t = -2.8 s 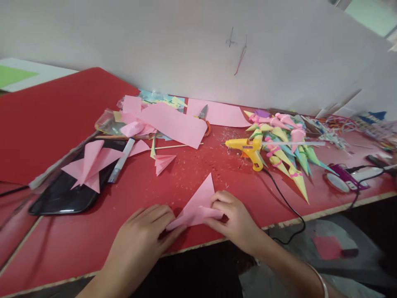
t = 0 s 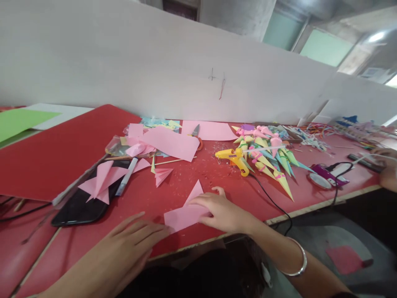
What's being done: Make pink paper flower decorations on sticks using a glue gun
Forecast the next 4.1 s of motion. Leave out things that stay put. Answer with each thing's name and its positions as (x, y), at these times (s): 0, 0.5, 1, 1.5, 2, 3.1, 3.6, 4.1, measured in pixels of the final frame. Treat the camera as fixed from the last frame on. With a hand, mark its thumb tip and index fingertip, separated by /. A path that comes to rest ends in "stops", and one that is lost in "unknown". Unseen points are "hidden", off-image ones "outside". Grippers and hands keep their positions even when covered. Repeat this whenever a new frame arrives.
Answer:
pink paper square: (194, 197) (198, 202) (197, 207) (198, 208) stops
pink paper strip: (186, 217) (213, 204) (210, 206) (210, 210) (212, 208) (221, 209) (229, 217) (241, 214)
left hand: (142, 246)/(170, 234) (186, 211)/(195, 203) (185, 206)/(194, 197) (188, 207)/(198, 192) (188, 209)/(199, 195) (183, 216)/(202, 198) (186, 215)/(202, 198) (190, 213)/(202, 198)
right hand: (199, 216)/(185, 209) (212, 187)/(201, 199) (204, 188)/(203, 189) (206, 195)/(203, 195) (212, 196)/(208, 195) (226, 207)/(216, 208) (237, 217)/(227, 219) (249, 211)/(240, 212)

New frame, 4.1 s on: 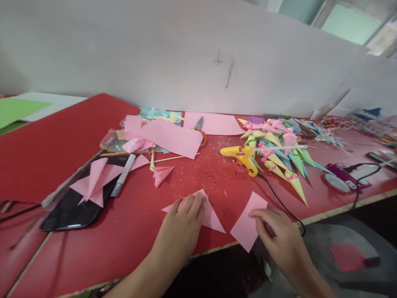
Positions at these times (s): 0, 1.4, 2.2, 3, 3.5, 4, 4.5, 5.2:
pink paper square: (200, 212) (194, 208) (200, 230) (195, 233) (191, 220) (190, 216) stops
pink paper strip: (249, 221) hidden (139, 138) stops
right hand: (258, 217)/(248, 217) (203, 223)/(199, 201) (215, 217)/(208, 228) (210, 238)/(202, 237) (208, 216)/(209, 228) (210, 209)/(212, 224) (208, 206)/(209, 219) (209, 207)/(208, 217)

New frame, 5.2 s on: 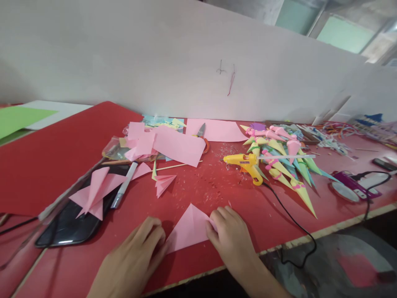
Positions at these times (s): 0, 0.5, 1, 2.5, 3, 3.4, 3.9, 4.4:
pink paper square: (191, 229) (192, 229) (192, 229) (194, 229) (195, 229) (209, 223) (206, 226) (205, 228)
left hand: (162, 240)/(163, 240) (161, 249)/(185, 225) (158, 253)/(185, 224) (160, 253)/(185, 222) (165, 249)/(188, 220) (204, 237)/(210, 202) (204, 239)/(208, 207) (199, 237)/(208, 201)
right hand: (214, 218)/(213, 229) (212, 219)/(212, 228) (212, 218)/(212, 222) (234, 242)/(224, 234) (231, 239)/(222, 222) (217, 235)/(209, 219) (243, 230)/(230, 217) (249, 243)/(236, 225)

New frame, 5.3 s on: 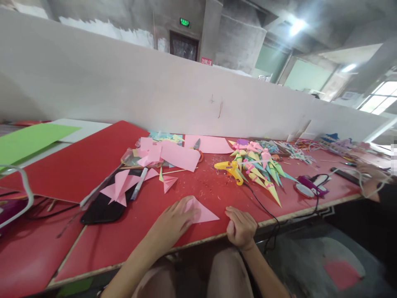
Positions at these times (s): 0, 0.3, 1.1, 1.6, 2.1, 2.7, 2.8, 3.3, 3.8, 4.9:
pink paper square: (198, 213) (198, 213) (202, 231) (195, 212) (192, 222) (188, 213) (188, 214) (183, 222) (181, 215) (184, 195)
left hand: (186, 218)/(198, 211) (185, 221)/(199, 211) (189, 243)/(201, 229) (190, 202)/(190, 206) (189, 201)/(185, 213) (172, 192)/(172, 193) (180, 201)/(177, 202) (180, 207)/(177, 216) (174, 203)/(170, 212) (166, 193)/(171, 187)
right hand: (231, 220)/(224, 213) (231, 218)/(224, 214) (225, 208)/(221, 215) (198, 205)/(198, 211) (194, 206)/(197, 217) (198, 200)/(199, 209) (196, 202)/(195, 210) (192, 207)/(190, 213) (202, 197)/(199, 199) (202, 192)/(205, 208)

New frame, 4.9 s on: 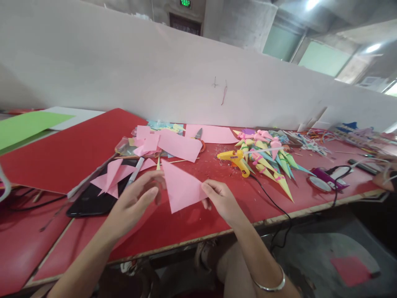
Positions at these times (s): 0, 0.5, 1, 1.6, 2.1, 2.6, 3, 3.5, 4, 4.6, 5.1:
pink paper square: (181, 188) (181, 189) (178, 200) (177, 191) (186, 180) (176, 178) (178, 178) (184, 180) (181, 187) (185, 191) (177, 200)
left hand: (158, 185)/(166, 178) (171, 193)/(180, 182) (174, 197)/(182, 187) (162, 189)/(165, 194) (170, 189)/(162, 201) (180, 189)/(174, 195) (177, 188)/(173, 205) (177, 188)/(176, 206) (177, 196)/(175, 201) (180, 207)/(184, 198) (187, 201)/(191, 205)
right hand: (201, 184)/(205, 202) (182, 207)/(193, 173) (194, 202)/(181, 204) (202, 188)/(196, 193) (204, 181)/(206, 184) (196, 187)/(203, 173) (186, 192)/(186, 189) (188, 191)/(187, 189) (183, 198)/(178, 196) (181, 201)/(178, 202) (179, 207)/(170, 209)

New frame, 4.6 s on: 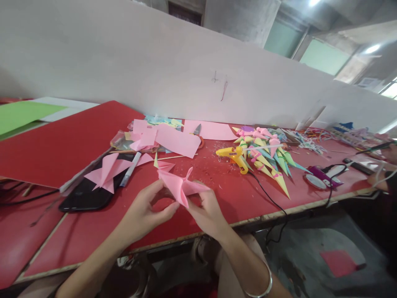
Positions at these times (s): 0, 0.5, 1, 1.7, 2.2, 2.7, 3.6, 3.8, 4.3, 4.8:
pink paper square: (182, 186) (174, 195) (170, 193) (169, 197) (176, 201) (183, 191) (186, 196) (186, 196) (180, 190) (180, 192)
left hand: (177, 203)/(181, 194) (184, 197)/(189, 201) (181, 195)/(180, 202) (182, 198)/(176, 205) (185, 203)/(177, 212) (183, 198)/(172, 215) (180, 197)/(170, 215) (178, 198)/(166, 221) (177, 191)/(164, 212) (173, 190)/(166, 213)
right hand: (178, 196)/(175, 198) (176, 203)/(167, 204) (185, 193)/(187, 187) (184, 193)/(180, 202) (181, 199)/(182, 206) (189, 188)/(192, 199) (184, 194)/(183, 208) (186, 192)/(185, 211) (182, 200)/(184, 188) (181, 207)/(177, 198)

